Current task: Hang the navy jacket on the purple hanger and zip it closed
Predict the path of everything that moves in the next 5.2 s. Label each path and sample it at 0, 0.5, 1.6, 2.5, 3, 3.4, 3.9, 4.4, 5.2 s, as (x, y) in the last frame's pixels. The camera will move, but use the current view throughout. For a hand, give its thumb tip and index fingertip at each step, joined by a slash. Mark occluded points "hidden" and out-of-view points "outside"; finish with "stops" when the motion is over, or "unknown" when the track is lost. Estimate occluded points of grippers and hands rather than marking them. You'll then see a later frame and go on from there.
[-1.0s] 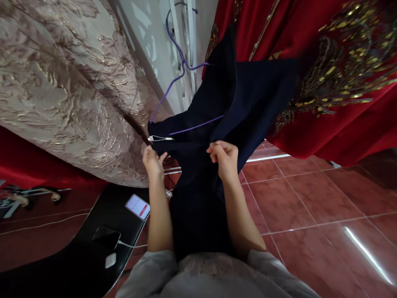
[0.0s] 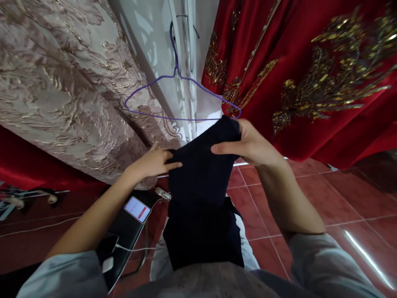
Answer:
navy jacket: (202, 186) (192, 187) (194, 179) (207, 159) (205, 150) (203, 158) (196, 198) (192, 160) (193, 157)
purple wire hanger: (180, 91) (180, 91) (193, 88) (181, 76) (181, 73) (175, 104) (162, 165) (222, 76) (194, 76)
left hand: (181, 164)/(173, 164) (153, 176)/(153, 180) (133, 122)/(140, 118) (153, 92)/(149, 92) (155, 100)/(150, 106) unknown
right hand: (211, 148)/(213, 145) (195, 122)/(195, 130) (212, 130)/(221, 138) unknown

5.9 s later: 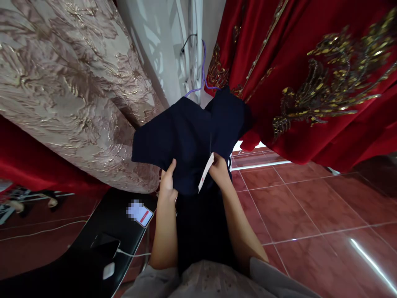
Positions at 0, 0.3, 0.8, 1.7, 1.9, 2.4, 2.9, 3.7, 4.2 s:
navy jacket: (195, 157) (194, 160) (201, 153) (203, 164) (203, 160) (204, 164) (204, 158) (205, 169) (203, 170)
left hand: (176, 158)/(173, 153) (165, 161)/(154, 159) (209, 175)/(204, 168) (185, 162)/(192, 163) (208, 177)/(206, 170) (200, 165)/(195, 162) (202, 167)/(201, 167) (198, 158)/(197, 159) (197, 157)/(196, 154)
right hand: (201, 160)/(206, 163) (204, 162)/(213, 177) (204, 163)/(202, 173) (205, 172)/(202, 183) (205, 171)/(202, 180) (213, 121)/(214, 140) (202, 167)/(205, 171) (198, 145)/(199, 153) (203, 148)/(202, 156)

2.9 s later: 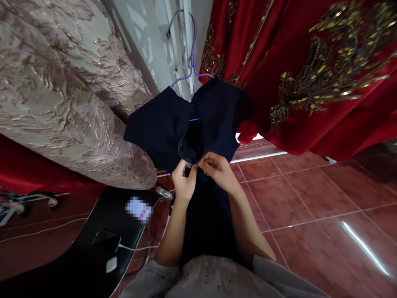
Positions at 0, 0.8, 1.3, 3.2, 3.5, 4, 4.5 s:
navy jacket: (198, 153) (200, 165) (198, 167) (203, 168) (208, 193) (204, 188) (194, 185)
left hand: (197, 163)/(196, 163) (192, 154)/(192, 155) (191, 153)/(190, 150) (181, 145)/(186, 153) (219, 150)/(220, 149) (187, 165)/(181, 166) (138, 155)/(135, 160)
right hand: (197, 164)/(200, 167) (191, 141)/(193, 149) (197, 143)/(196, 151) (218, 151)/(218, 160) (227, 146)/(217, 146) (220, 138)/(225, 135) (192, 128)/(193, 128)

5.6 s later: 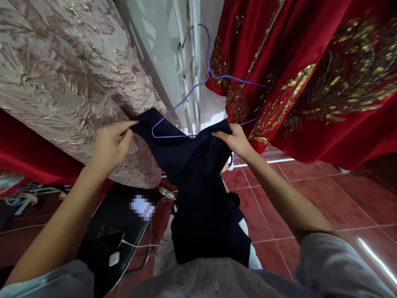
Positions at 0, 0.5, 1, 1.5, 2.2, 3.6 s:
navy jacket: (198, 178) (200, 172) (209, 159) (214, 143) (184, 183) (206, 152)
purple wire hanger: (211, 98) (198, 91) (198, 81) (218, 50) (144, 131) (190, 87)
left hand: (137, 130)/(141, 124) (157, 103)/(164, 100) (165, 100)/(164, 94) (154, 86)/(154, 81) (133, 154)/(142, 147) (200, 159)/(196, 155)
right hand: (213, 134)/(214, 136) (236, 128)/(241, 108) unknown

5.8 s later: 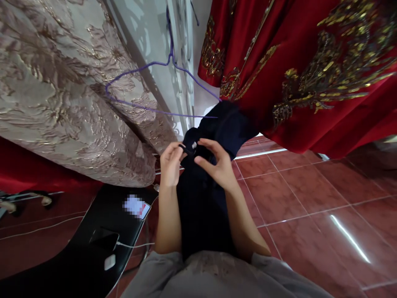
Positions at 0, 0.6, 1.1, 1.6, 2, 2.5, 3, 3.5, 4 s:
navy jacket: (205, 182) (199, 189) (196, 180) (198, 176) (200, 172) (207, 157) (206, 144) (192, 189) (195, 162)
purple wire hanger: (171, 83) (171, 83) (171, 83) (171, 83) (195, 84) (180, 66) (173, 60) (145, 132) (206, 84)
left hand: (183, 148)/(183, 150) (163, 154)/(165, 148) (136, 133)/(137, 137) (142, 144)/(141, 149) (157, 101)/(159, 95) (155, 96)/(154, 89) (149, 88)/(148, 95) (169, 129)/(156, 144) (141, 113)/(159, 120)
right hand: (196, 159)/(199, 145) (195, 128)/(187, 130) (217, 115)/(224, 125) (217, 117)/(227, 126) (232, 117)/(232, 96) unknown

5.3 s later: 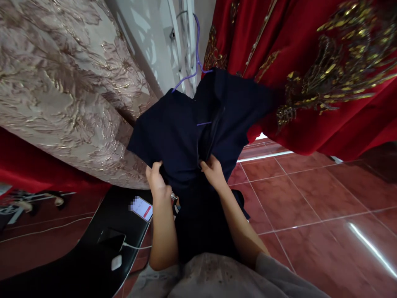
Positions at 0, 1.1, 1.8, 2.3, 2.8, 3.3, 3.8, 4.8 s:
navy jacket: (198, 153) (204, 154) (205, 155) (205, 157) (207, 159) (208, 183) (208, 189) (202, 179)
purple wire hanger: (198, 76) (198, 76) (198, 76) (198, 76) (198, 76) (198, 76) (198, 76) (210, 92)
right hand: (198, 160)/(199, 159) (205, 160)/(209, 171) (204, 99)/(204, 108) (199, 128)/(202, 133) (205, 148)/(209, 155) (197, 156)/(203, 135) (214, 140)/(212, 142) (218, 132)/(215, 134)

